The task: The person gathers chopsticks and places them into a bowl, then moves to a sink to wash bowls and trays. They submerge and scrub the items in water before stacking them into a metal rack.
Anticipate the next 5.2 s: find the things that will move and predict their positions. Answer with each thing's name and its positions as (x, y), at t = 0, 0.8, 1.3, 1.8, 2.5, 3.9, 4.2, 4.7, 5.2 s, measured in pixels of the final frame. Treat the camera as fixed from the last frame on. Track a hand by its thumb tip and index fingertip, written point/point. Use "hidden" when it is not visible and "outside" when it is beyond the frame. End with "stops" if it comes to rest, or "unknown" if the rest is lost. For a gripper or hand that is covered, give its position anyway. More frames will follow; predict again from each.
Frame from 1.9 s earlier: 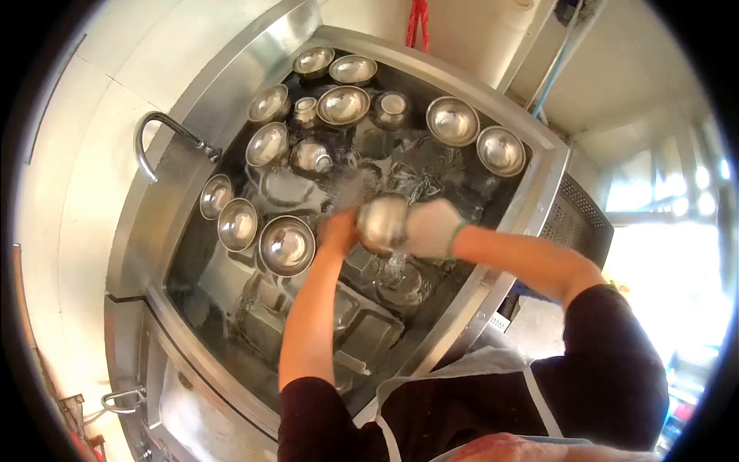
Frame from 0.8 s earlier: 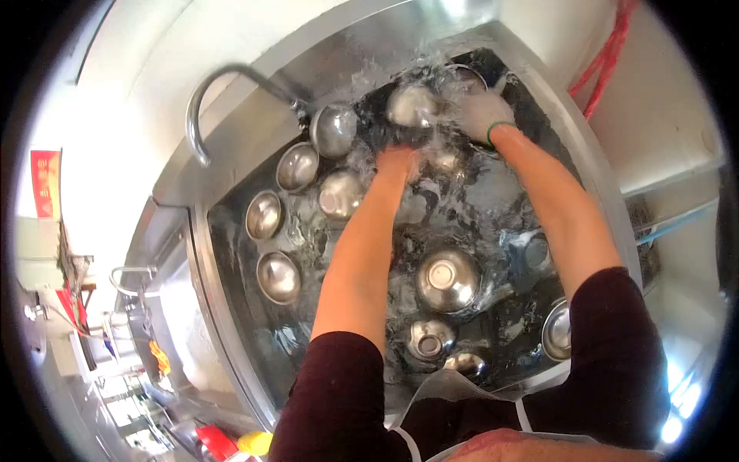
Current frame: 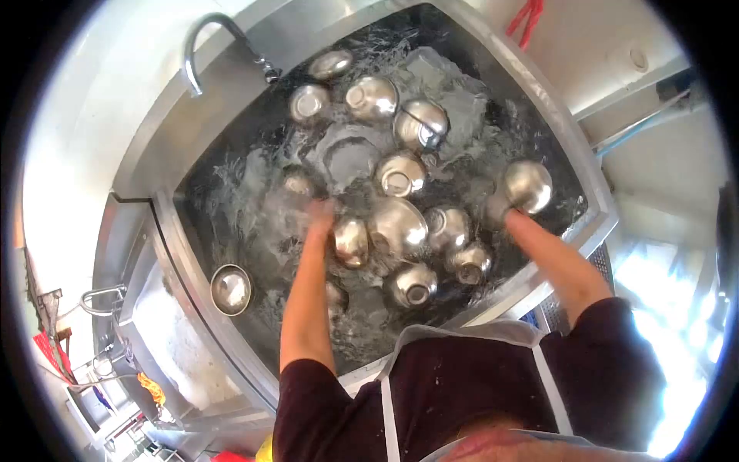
steel bowl: (396, 228) (396, 228) (396, 228) (396, 228) hidden (391, 258) (478, 216) (532, 262) (534, 245)
steel bowl: (525, 186) (532, 165) (532, 165) (532, 165) (532, 165) (532, 165) (532, 165) (526, 177) (478, 204)
left hand: (337, 201)/(324, 197) (352, 157)/(316, 141) (291, 182)/(265, 166) (425, 263)/(402, 219) (411, 271)/(404, 240) (338, 322)/(331, 318) (377, 263)/(377, 249) (561, 177)/(547, 177) (514, 182)/(497, 184)
right hand: (474, 216)/(479, 197) (377, 160)/(378, 143) (443, 178)/(444, 157) (412, 219)/(409, 228) (446, 231)/(450, 213) (400, 281)/(402, 277) (592, 252)/(572, 242) (573, 264)/(562, 265) (575, 254)/(570, 253)

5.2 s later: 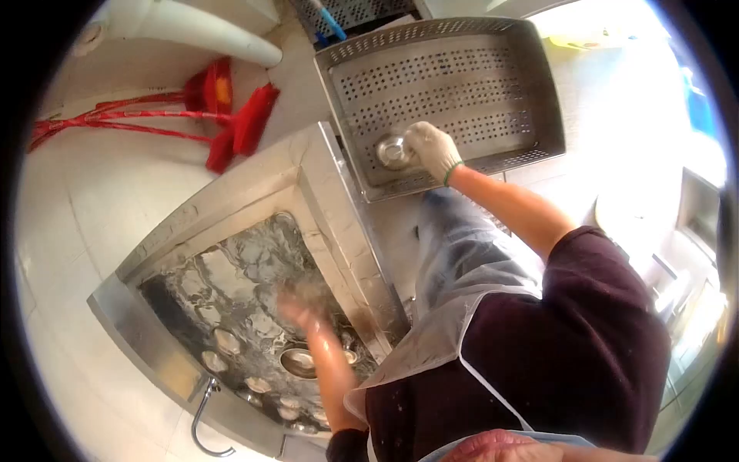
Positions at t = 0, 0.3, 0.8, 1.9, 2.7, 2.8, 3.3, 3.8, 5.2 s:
steel bowl: (303, 295) (262, 333) (375, 57) hidden (367, 113) (367, 113) hidden hidden hidden
steel bowl: hidden hidden hidden (310, 348) (419, 112) (413, 110) (358, 93) (353, 83) (353, 83)
steel bowl: hidden hidden hidden (356, 362) (371, 365) (363, 372) (302, 354) (215, 272) hidden
left hand: (273, 284)/(281, 276) (241, 345)/(234, 313) (236, 245)/(215, 249) (278, 347)/(288, 346) (344, 362)/(362, 352) (327, 368)/(353, 350) (277, 345)/(294, 317) (152, 279)/(190, 202) (355, 342)/(339, 335)
right hand: (407, 140)/(405, 142) (308, 341)/(292, 288) (406, 59)/(394, 66) (291, 332)/(267, 318) (449, 97)/(439, 101) (437, 95)/(433, 104) (367, 83)/(381, 93) (374, 75)/(364, 73) (393, 170)/(396, 160)

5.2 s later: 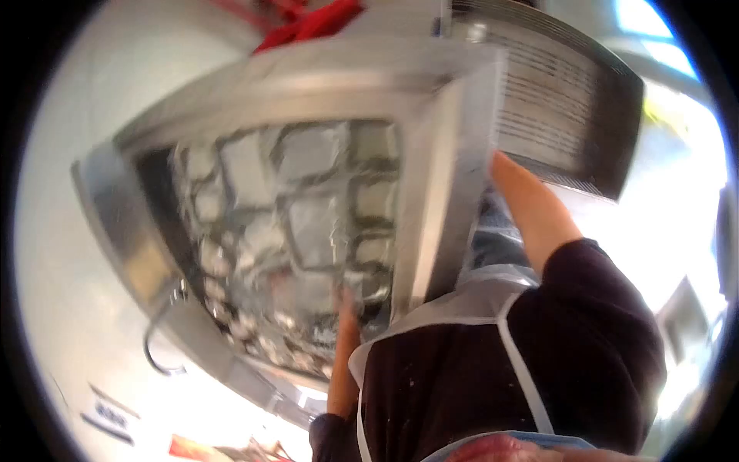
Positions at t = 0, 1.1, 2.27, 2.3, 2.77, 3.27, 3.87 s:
steel bowl: hidden (327, 261) (287, 279) (291, 257) (290, 295) (561, 45) (481, 77)
steel bowl: hidden (222, 270) (298, 285) (301, 287) (296, 312) (254, 230) (305, 274)
left hand: (359, 290)/(343, 277) (310, 281)/(307, 275) (266, 293)/(277, 271) (266, 295)/(278, 271) (258, 287)/(276, 273) (230, 241)/(248, 216) (280, 258)/(288, 235)
right hand: (472, 133)/(476, 125) (294, 298)/(298, 253) (292, 288)/(226, 312) (309, 268)/(242, 294) (322, 332)/(266, 321) (574, 74)/(566, 47) (504, 73)/(504, 70)

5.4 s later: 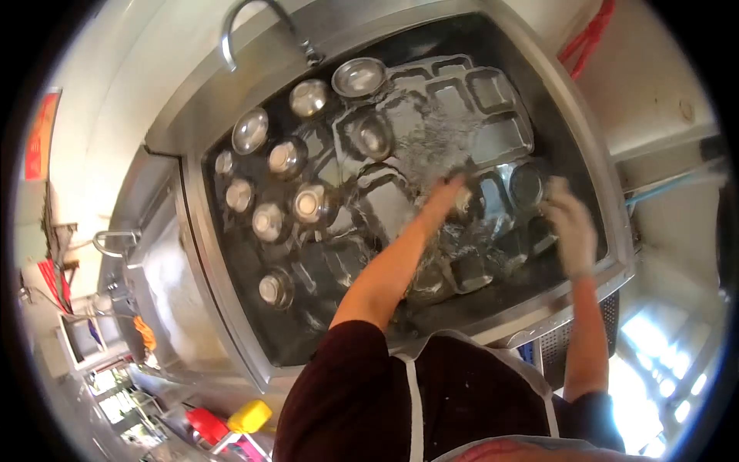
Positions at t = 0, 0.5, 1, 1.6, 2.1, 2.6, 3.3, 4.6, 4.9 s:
steel bowl: (462, 202) (450, 240) (667, 309) (592, 248) stops
steel bowl: (369, 136) (380, 160) (390, 185) (518, 216) (612, 290) (573, 273) hidden hidden (563, 268)
steel bowl: (359, 77) (359, 77) (359, 77) hidden hidden hidden (475, 98) (566, 297) (624, 320)
steel bowl: (314, 204) (314, 204) (314, 204) (314, 204) (314, 204) (314, 204) (314, 204) (314, 204) (335, 197)
left hand: (461, 176)/(451, 175) (410, 154)/(390, 122) (399, 170)/(390, 165) (540, 195)/(536, 216) (618, 269)/(611, 252) (447, 94)/(443, 69) (476, 101)/(471, 92) (451, 202)/(446, 166) (400, 194)/(374, 187)
right hand: (555, 220)/(559, 199) (476, 240)/(462, 232) (658, 330)/(659, 304) (595, 260)/(592, 256) (617, 324)/(622, 306) (578, 273)/(569, 272) (593, 308)/(593, 303) (611, 288)/(593, 275) (619, 339)/(617, 331)

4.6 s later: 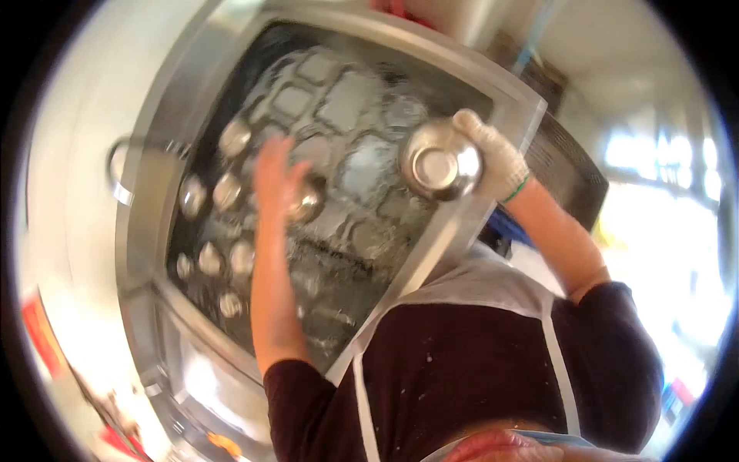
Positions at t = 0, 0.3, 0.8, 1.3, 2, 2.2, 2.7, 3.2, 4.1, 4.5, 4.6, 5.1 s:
steel bowl: (441, 159) (570, 141) (476, 166) stops
steel bowl: (303, 199) (303, 220) (304, 198) (520, 185) hidden hidden hidden hidden (488, 144) stops
steel bowl: (229, 192) (229, 192) (229, 192) (229, 192) (229, 192) (236, 181) (320, 154) (347, 178) (573, 112) (515, 114) (510, 110) (508, 110)
steel bowl: (236, 137) (236, 137) (236, 137) (236, 137) (236, 137) (236, 137) (236, 137) (242, 149) (311, 206) (361, 161) (372, 157) (544, 113)
left hand: (311, 170)/(291, 151) (295, 194)/(281, 203) (306, 188)/(298, 189) (529, 139)/(521, 125) (293, 231)/(279, 224) (250, 154)/(233, 154) (310, 130)/(307, 142) (273, 148)/(253, 138) (291, 190)/(297, 192) (364, 172)/(337, 152) (360, 151)/(346, 151) (521, 88)/(513, 87)
right hand: (468, 117)/(446, 124) (580, 161)/(573, 156) (494, 169)/(494, 169) (558, 184)/(548, 160) (501, 142)/(503, 147) (511, 148)/(509, 150) (480, 110)/(463, 104) (346, 192)/(343, 183) (574, 135)/(577, 119) (536, 121)/(528, 123) (530, 115)/(522, 117) (571, 138)/(559, 124)

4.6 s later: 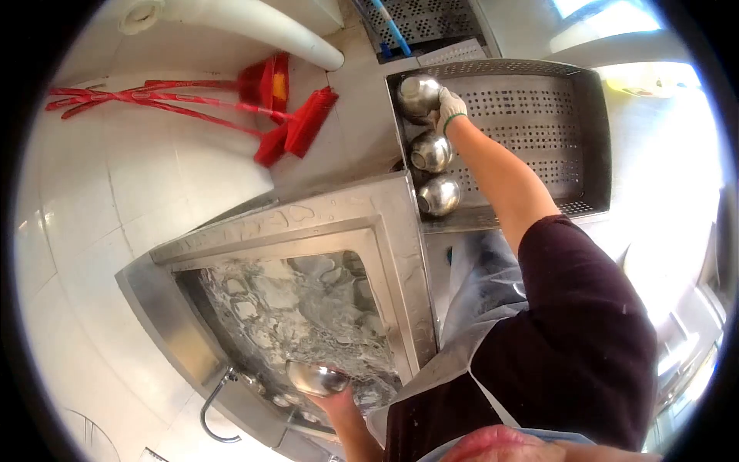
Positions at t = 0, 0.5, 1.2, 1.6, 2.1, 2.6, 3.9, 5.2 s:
steel bowl: (318, 378) (413, 271) hidden hidden hidden hidden (434, 158) (434, 158)
steel bowl: (249, 385) (249, 385) (249, 385) (249, 391) (282, 364) (331, 381) (463, 191) (430, 254)
steel bowl: (325, 395) (325, 395) (325, 395) (325, 395) (325, 395) (344, 371) (298, 372) (476, 166)
left hand: (308, 376)/(304, 365) (340, 295)/(340, 264) (291, 362)/(278, 358) (258, 382)/(243, 390) (277, 368)/(284, 362) (340, 385)/(315, 370) (300, 383)/(302, 374) (346, 316)/(333, 300)
right hand: (443, 88)/(439, 93) (490, 254)/(463, 209) (447, 146)/(448, 141) (540, 158)/(541, 154) (286, 385)/(280, 367) (329, 389)/(321, 376) (486, 176)/(478, 179) (508, 166)/(495, 171)

